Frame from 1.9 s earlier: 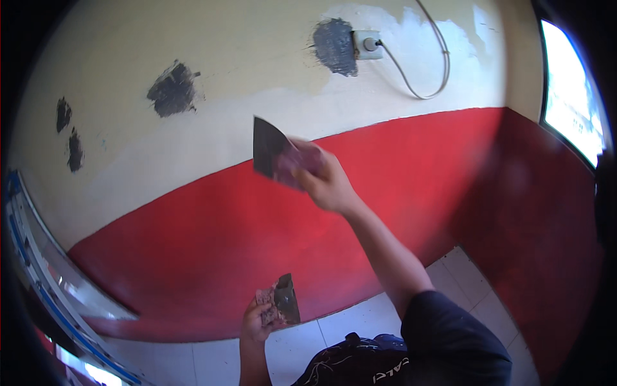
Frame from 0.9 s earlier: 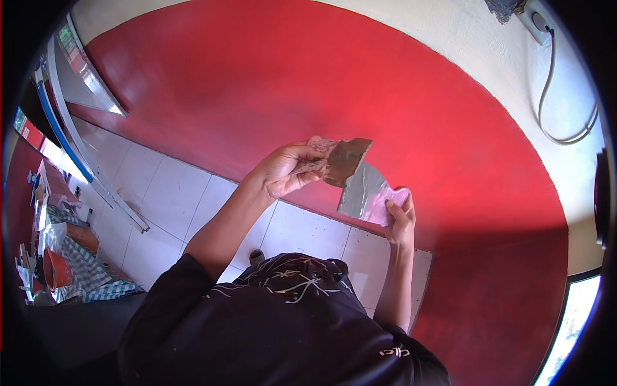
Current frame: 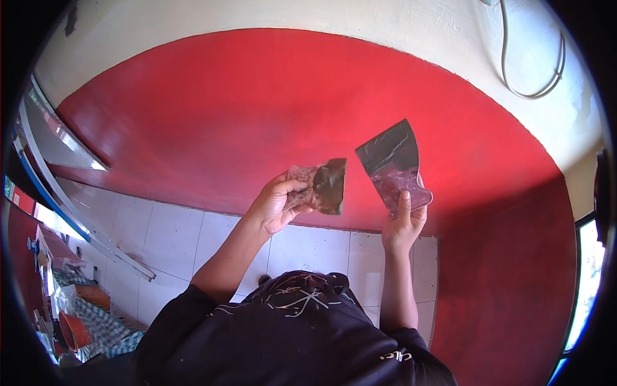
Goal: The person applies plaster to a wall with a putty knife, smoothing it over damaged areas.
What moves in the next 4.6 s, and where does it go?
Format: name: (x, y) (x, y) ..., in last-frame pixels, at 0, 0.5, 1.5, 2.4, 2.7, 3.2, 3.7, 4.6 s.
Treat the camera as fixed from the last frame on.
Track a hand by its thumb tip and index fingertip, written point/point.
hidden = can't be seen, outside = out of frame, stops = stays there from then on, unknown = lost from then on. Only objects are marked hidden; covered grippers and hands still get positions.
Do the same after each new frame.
pink plastic putty scraper: (394, 169) (368, 182) (386, 228) (368, 211) (381, 184) hidden hidden hidden
mottled pink scraper loaded with plaster: (318, 187) (339, 194) (314, 161) (326, 177) (334, 146) (310, 213) (213, 223) (183, 232)
left hand: (305, 182)/(312, 179) (323, 190)/(331, 191) (303, 166)/(297, 144) (317, 186)/(316, 164) (326, 161)/(326, 144) (298, 215)/(307, 190) (199, 228)/(205, 206) (169, 236)/(176, 214)
right hand: (405, 193)/(406, 180) (363, 212)/(367, 202) (405, 248)/(405, 228) (390, 229)/(388, 211) (403, 215)/(402, 193) unknown

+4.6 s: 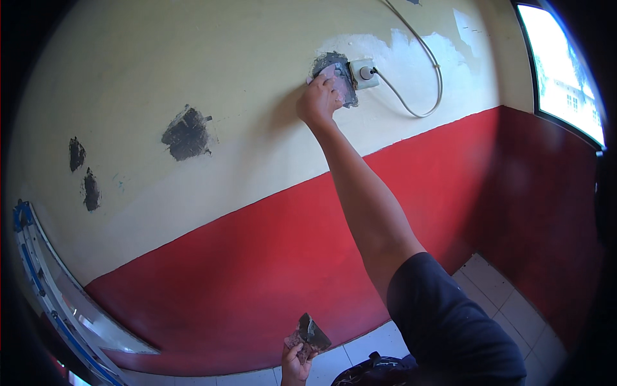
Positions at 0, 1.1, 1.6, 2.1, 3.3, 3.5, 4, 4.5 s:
pink plastic putty scraper: (331, 81) (334, 64) (333, 64) (317, 84) (332, 76) (334, 102) (330, 94) (330, 82)
mottled pink scraper loaded with plaster: (307, 339) (322, 334) (305, 328) (325, 312) (356, 302) (347, 304) (331, 310) (326, 319)
left hand: (298, 346)/(295, 331) (315, 339)/(313, 330) (298, 334)/(296, 324) (317, 317)/(313, 305) (349, 306)/(347, 293) (342, 310)/(338, 296) (323, 316)/(316, 302) (318, 326)/(314, 310)
right hand: (307, 96)/(323, 77) (328, 83)/(325, 62) (355, 85)/(335, 68) (340, 92)/(320, 86) (357, 86)/(332, 80) (356, 111)/(334, 110) (350, 102)/(329, 99) (357, 93)/(330, 89)

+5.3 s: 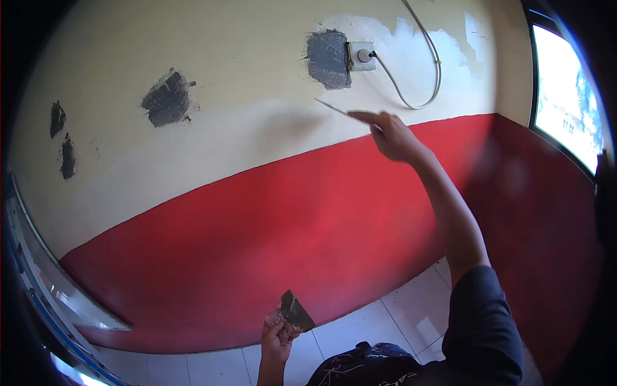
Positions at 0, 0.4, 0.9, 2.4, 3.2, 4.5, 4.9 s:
pink plastic putty scraper: (345, 113) (401, 245) (428, 199) (406, 205) (402, 209) (389, 65) (353, 56)
mottled pink scraper loaded with plaster: (290, 317) (339, 292) (409, 222) (364, 206) (376, 226) (373, 233) (357, 253)
left hand: (282, 325)/(278, 307) (333, 296)/(327, 283) (407, 225)/(400, 217) (361, 207)/(351, 200) (371, 225)/(366, 214) (365, 231)/(365, 224) (354, 253)/(351, 246)
right hand: (379, 131)/(353, 115) (413, 249)/(406, 245) (441, 208)/(434, 205) (418, 207)/(414, 206) (414, 208)/(407, 207) (395, 91)/(394, 73) (359, 82)/(348, 62)

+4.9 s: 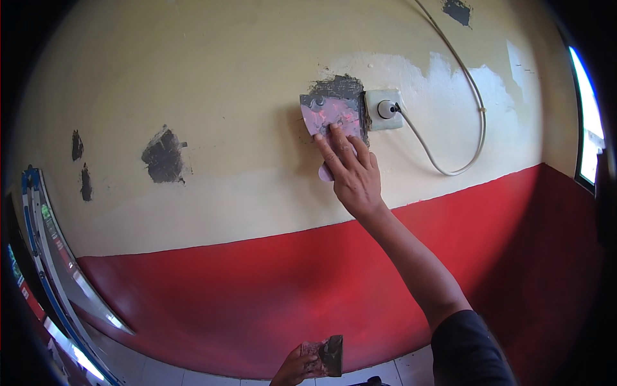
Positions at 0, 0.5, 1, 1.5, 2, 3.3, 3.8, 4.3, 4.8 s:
pink plastic putty scraper: (332, 124) (308, 140) (363, 149) (299, 129) hidden (304, 130) (239, 123) (317, 249) (364, 177)
mottled pink scraper loaded with plaster: (323, 356) (321, 355) (298, 354) (277, 361) (266, 363) (272, 365) (268, 359) (266, 356) (302, 344)
left hand: (317, 357)/(321, 345) (313, 355)/(317, 343) (289, 354)/(295, 340) (267, 360)/(278, 344) (257, 363)/(268, 349) (262, 364)/(273, 349) (258, 360)/(268, 348) (258, 354)/(269, 343) (291, 342)/(300, 331)
right hand: (342, 164)/(321, 136) (324, 176)/(300, 153) (368, 152)/(363, 145) (280, 139)/(304, 127) (256, 115)/(273, 107) (286, 139)/(313, 130) (239, 162)/(246, 123) (343, 260)/(330, 240) (391, 201)/(385, 170)

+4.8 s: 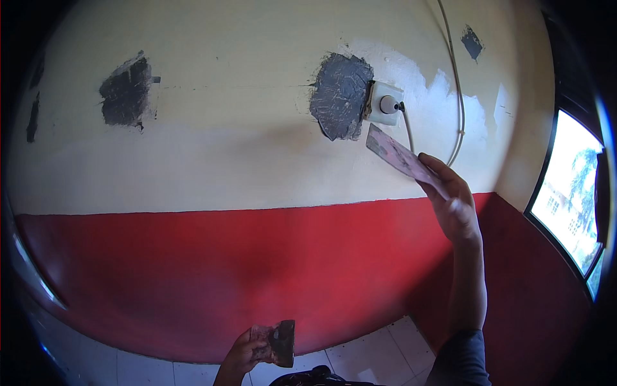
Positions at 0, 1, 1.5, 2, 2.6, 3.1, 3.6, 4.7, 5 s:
pink plastic putty scraper: (405, 161) (368, 87) (353, 83) (350, 79) (373, 50) (461, 44) (475, 201) (433, 192) (367, 128)
mottled pink scraper loaded with plaster: (274, 344) (290, 338) (285, 336) (283, 332) (297, 332) (296, 341) (328, 329) (330, 319) (262, 323)
left hand: (262, 342)/(268, 327) (280, 339)/(284, 321) (276, 337)/(282, 321) (274, 332)/(278, 315) (287, 333)/(293, 317) (290, 343)/(291, 324) (323, 328)/(324, 313) (323, 317)/(327, 305) (253, 320)/(263, 305)
right hand: (438, 192)/(424, 160) (386, 84)/(380, 58) (367, 89)/(375, 66) (355, 89)/(368, 61) (372, 62)/(386, 34) (459, 65)/(486, 44) (493, 204)/(498, 190) (442, 211)/(439, 189) (382, 137)/(379, 126)

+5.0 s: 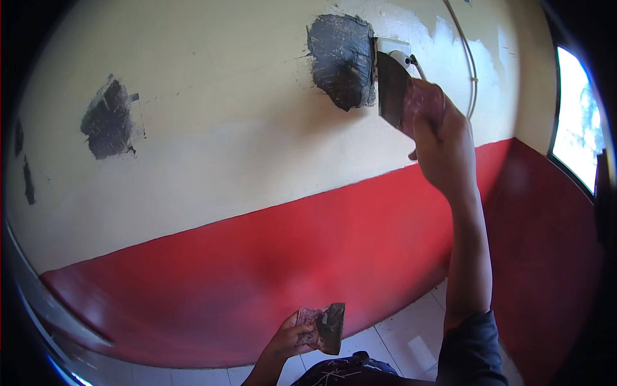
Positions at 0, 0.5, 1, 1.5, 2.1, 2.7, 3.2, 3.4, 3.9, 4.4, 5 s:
pink plastic putty scraper: (407, 97) (354, 75) (332, 74) (295, 85) (281, 72) (270, 78) (302, 115) (303, 109) (247, 93) (283, 37) (281, 20)
mottled pink scraper loaded with plaster: (321, 328) (279, 339) (256, 341) (241, 343) (240, 335) (236, 337) (230, 335) (231, 335) (240, 333) (228, 340) (241, 337)
left hand: (312, 328)/(319, 309) (267, 337)/(279, 320) (245, 340)/(259, 321) (232, 341)/(244, 327) (230, 333)/(242, 319) (227, 333)/(238, 320) (221, 333)/(232, 320) (222, 333)/(233, 320) (229, 330)/(241, 316) (218, 339)/(228, 326) (230, 335)/(239, 323)
right hand: (428, 107)/(420, 94) (364, 57)/(365, 78) (327, 76)/(332, 50) (295, 96)/(299, 56) (291, 78)/(294, 46) (266, 98)/(266, 52) (302, 116)/(315, 87) (294, 111)/(302, 88) (256, 88)/(252, 91) (295, 68)/(290, 22) (287, 68)/(280, 23)

